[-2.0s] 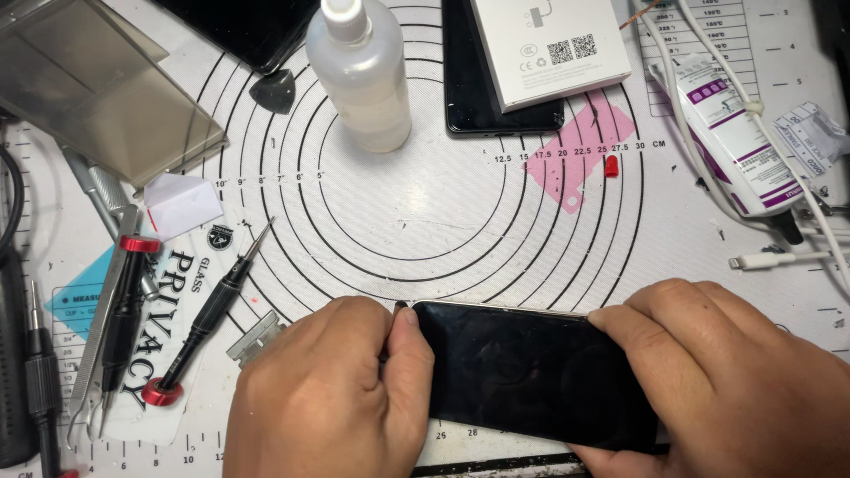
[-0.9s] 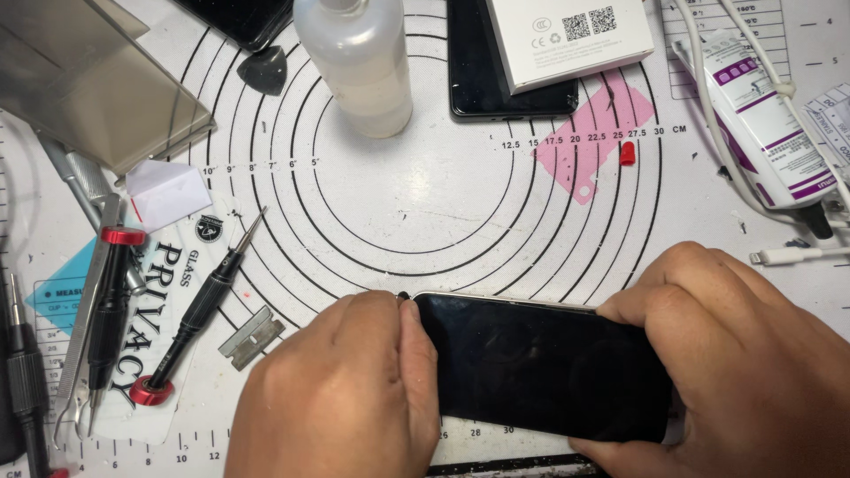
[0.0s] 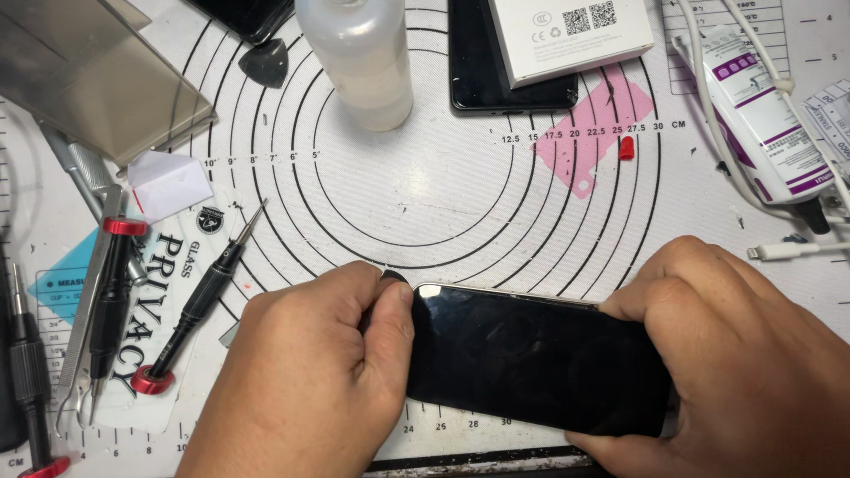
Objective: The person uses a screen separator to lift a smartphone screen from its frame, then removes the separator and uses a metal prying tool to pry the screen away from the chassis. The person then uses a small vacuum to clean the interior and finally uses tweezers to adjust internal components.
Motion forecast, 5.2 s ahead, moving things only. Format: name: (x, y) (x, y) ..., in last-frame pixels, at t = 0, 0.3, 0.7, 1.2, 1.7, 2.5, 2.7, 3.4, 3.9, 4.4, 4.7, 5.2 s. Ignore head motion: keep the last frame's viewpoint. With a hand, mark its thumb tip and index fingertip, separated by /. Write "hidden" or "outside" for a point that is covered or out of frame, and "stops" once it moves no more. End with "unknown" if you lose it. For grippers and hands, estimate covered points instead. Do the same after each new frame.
black smartphone: (538, 360) (541, 362) (542, 360) (544, 351) (559, 349) (553, 358) (550, 363) (559, 358) (549, 349) (546, 348) (555, 334) (468, 319)
metal prying pick: (393, 279) (394, 278) (393, 277) (378, 279) (399, 359) (399, 377) (395, 382) (394, 370) (343, 361) (277, 351) stops
left hand: (395, 307)/(389, 333) (405, 297)/(399, 327) (407, 290)/(398, 325) (389, 286)/(391, 318) (398, 380)/(401, 410) (393, 388)/(387, 422) (386, 392)/(386, 415) (396, 377)/(395, 398) (304, 351)/(289, 347) (432, 383)/(408, 341) (458, 353)/(418, 303) (512, 350)/(483, 281)
right hand: (585, 425)/(623, 332) (583, 425)/(623, 332) (592, 433)/(627, 330) (599, 429)/(629, 324) (599, 418)/(630, 316) (593, 421)/(616, 326) (589, 422)/(616, 331) (587, 417)/(622, 317) (598, 423)/(625, 294) (592, 440)/(608, 301) (588, 439)/(641, 314) (516, 391)/(532, 363)

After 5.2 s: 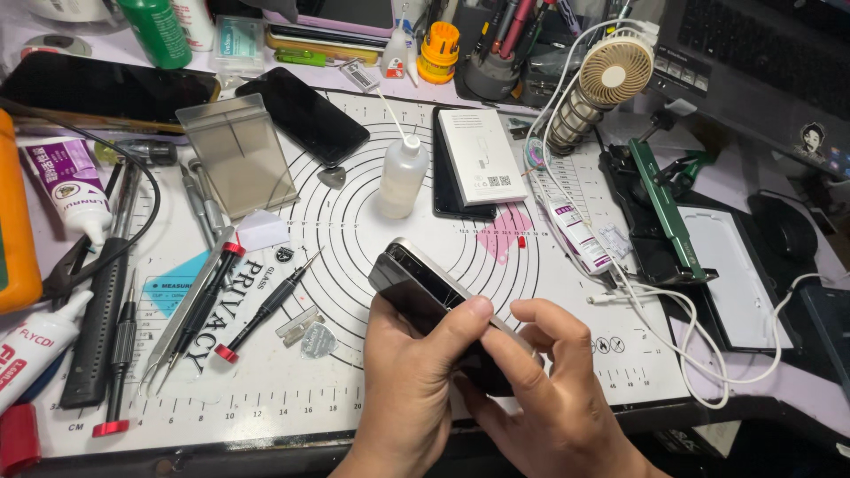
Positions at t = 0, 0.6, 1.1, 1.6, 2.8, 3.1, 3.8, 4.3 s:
black smartphone: (449, 312) (450, 322) (455, 327) (469, 329) (439, 362) (446, 363) (443, 372) (444, 373)
left hand: (478, 304)/(459, 286) (476, 330)/(454, 285) (484, 346)/(464, 294) (478, 345)/(465, 297) (448, 390)/(450, 346) (437, 399)/(454, 300) (457, 464)/(439, 425) (442, 449)/(439, 433)
right hand: (470, 389)/(486, 327) (499, 429)/(480, 341) (494, 387)/(474, 319) (509, 364)/(523, 337) (514, 349)/(491, 314) (505, 346)/(489, 318) (517, 345)/(501, 320) (516, 343)/(509, 311)

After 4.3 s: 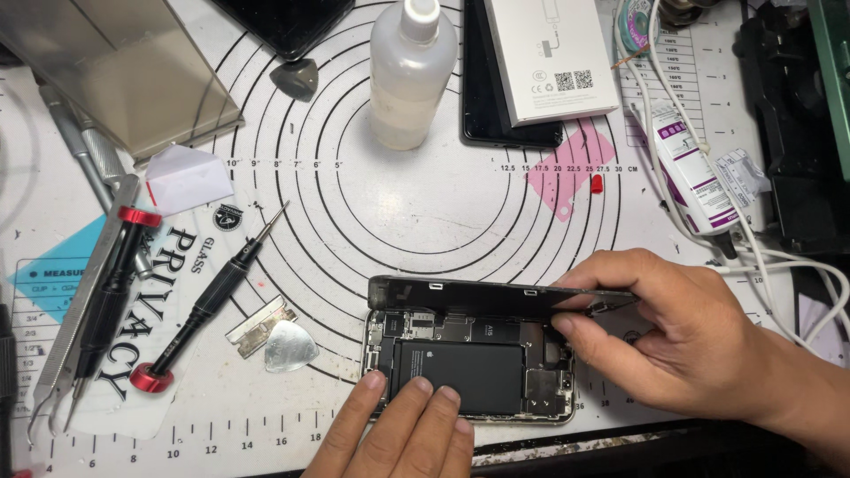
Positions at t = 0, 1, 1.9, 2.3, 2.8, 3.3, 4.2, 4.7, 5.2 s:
black smartphone: (469, 358) (479, 322) (484, 283) (477, 277) (474, 296) (467, 322) (476, 334) (479, 348) (476, 343)
gray precision screwdriver: (104, 162) (104, 162) (104, 162) (104, 162) hidden hidden (126, 272) (166, 300) (385, 334)
left hand: (463, 440)/(460, 425) (455, 405)/(419, 362) (289, 368)/(233, 358) (118, 407)/(117, 365) (160, 153)/(108, 104) (129, 152)/(91, 100) (186, 249)/(178, 234) (239, 325)/(150, 241) (389, 433)/(358, 343)
right hand: (571, 331)/(566, 289) (562, 280)/(568, 210) (562, 260)/(564, 182) (555, 260)/(551, 185) (548, 268)/(548, 196) (544, 291)/(542, 218) (552, 308)/(546, 226) (568, 315)/(572, 279) (577, 393)/(566, 306)

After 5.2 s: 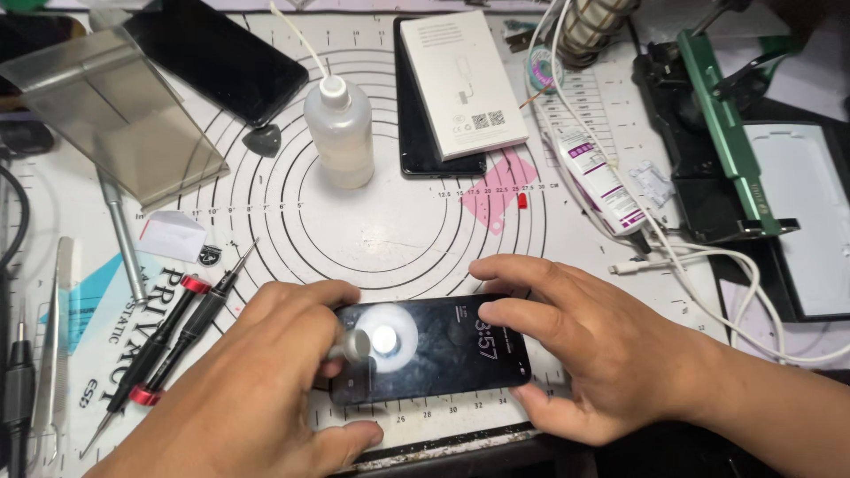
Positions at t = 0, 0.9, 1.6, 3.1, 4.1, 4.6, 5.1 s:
black smartphone: (432, 348) (399, 357) (408, 352) (433, 359) stops
gray precision screwdriver: (351, 347) (351, 335) (350, 340) (330, 344) (327, 355) stops
left hand: (364, 441)/(331, 360) (381, 432)/(352, 325) (379, 431)/(346, 340) (366, 426)/(339, 329) (357, 421)/(326, 359) (362, 419)/(330, 358) (360, 421)/(330, 351)
right hand: (524, 385)/(490, 303) (423, 445)/(369, 355) outside/(412, 404) (523, 414)/(494, 282) (526, 429)/(508, 322) outside/(524, 356) (543, 466)/(517, 332)

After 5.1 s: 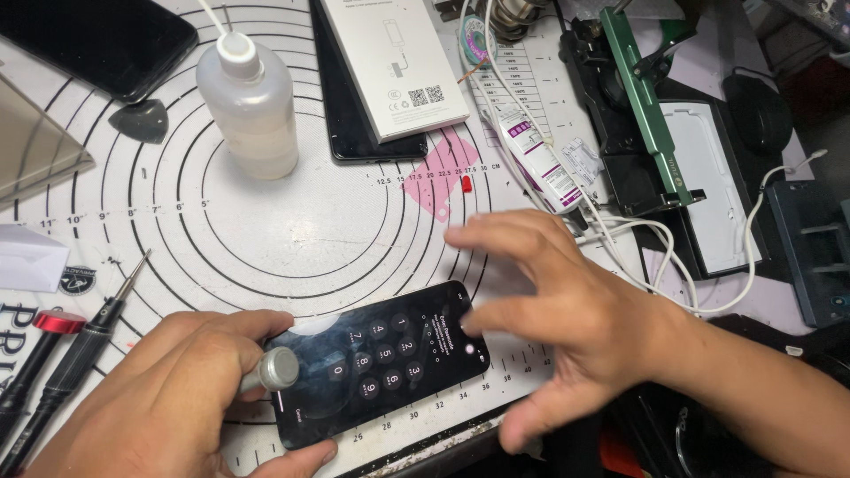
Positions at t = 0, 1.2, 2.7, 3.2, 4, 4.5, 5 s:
black smartphone: (379, 364) (381, 363) (397, 356) (392, 361) (387, 365) stops
gray precision screwdriver: (267, 372) (262, 360) (237, 331) (274, 378) (220, 372) (40, 383) (14, 474)
left hand: (308, 439)/(262, 366) (316, 444)/(273, 340) (289, 415)/(249, 337) (340, 456)/(277, 350) (319, 418)/(257, 367) (73, 410)/(78, 345) (172, 386)/(172, 339)
right hand: (511, 457)/(473, 324) (494, 420)/(461, 281) (481, 360)/(415, 279) (474, 393)/(431, 273) (490, 330)/(451, 248) (463, 287)/(443, 251) (476, 417)/(434, 240)

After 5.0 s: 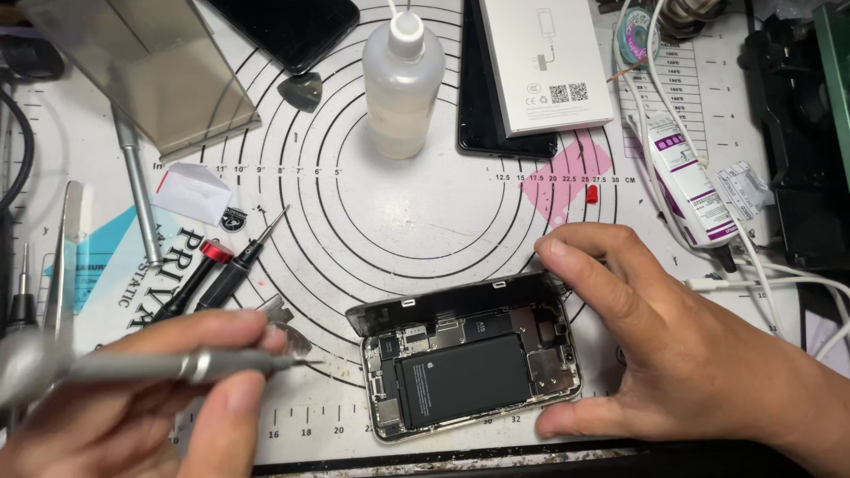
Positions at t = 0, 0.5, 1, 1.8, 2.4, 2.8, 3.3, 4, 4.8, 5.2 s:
black smartphone: (467, 361) (498, 350) (497, 352) (489, 337) (481, 335) (481, 350) (472, 348) (473, 331) (474, 347) (471, 349)
gray precision screwdriver: (166, 365) (418, 347) (435, 344) (460, 339) (470, 336) (434, 366) (384, 408) (473, 403) (447, 386) (457, 372)
left hand: (284, 328)/(288, 287) (453, 400)/(446, 329) (481, 381)/(471, 306) (495, 422)/(544, 352) (513, 396)/(539, 300) (447, 347)/(455, 270) (487, 373)/(499, 292) (501, 455)/(520, 397) (497, 419)/(445, 333) (496, 352)/(470, 274)

